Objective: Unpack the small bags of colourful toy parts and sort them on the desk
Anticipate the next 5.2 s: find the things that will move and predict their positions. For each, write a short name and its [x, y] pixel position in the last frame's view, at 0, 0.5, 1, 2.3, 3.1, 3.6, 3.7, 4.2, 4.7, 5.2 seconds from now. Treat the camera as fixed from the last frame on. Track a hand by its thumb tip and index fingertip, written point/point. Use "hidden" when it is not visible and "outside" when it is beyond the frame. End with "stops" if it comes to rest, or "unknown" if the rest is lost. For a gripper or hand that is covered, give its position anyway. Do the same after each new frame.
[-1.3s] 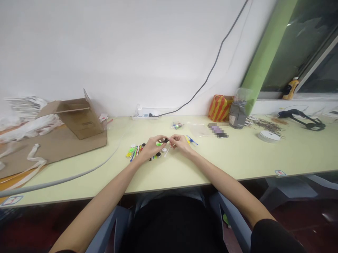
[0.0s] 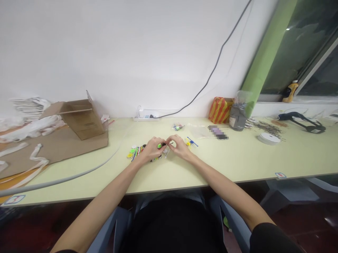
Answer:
small black toy part: [164, 143] [165, 141] [169, 137] hidden hidden hidden hidden hidden hidden hidden
white plastic stick: [167, 153] [167, 153] [167, 153] [165, 149] [170, 141] [170, 151] [170, 152] [169, 148] [172, 154] [172, 153]
left hand: [165, 147]/[167, 147] [166, 144]/[168, 140] [164, 143]/[167, 132] [166, 148]/[166, 149] [164, 139]/[165, 135] [165, 142]/[165, 143] [166, 142]/[165, 143] [163, 140]/[163, 141] [165, 143]/[164, 145] [166, 144]/[165, 144]
right hand: [169, 144]/[167, 145] [168, 144]/[166, 144] [170, 140]/[170, 139] [167, 148]/[167, 148] [169, 141]/[170, 140] [168, 148]/[171, 144] [168, 149]/[171, 145] [169, 150]/[172, 145] [171, 157]/[172, 151] [172, 157]/[173, 151]

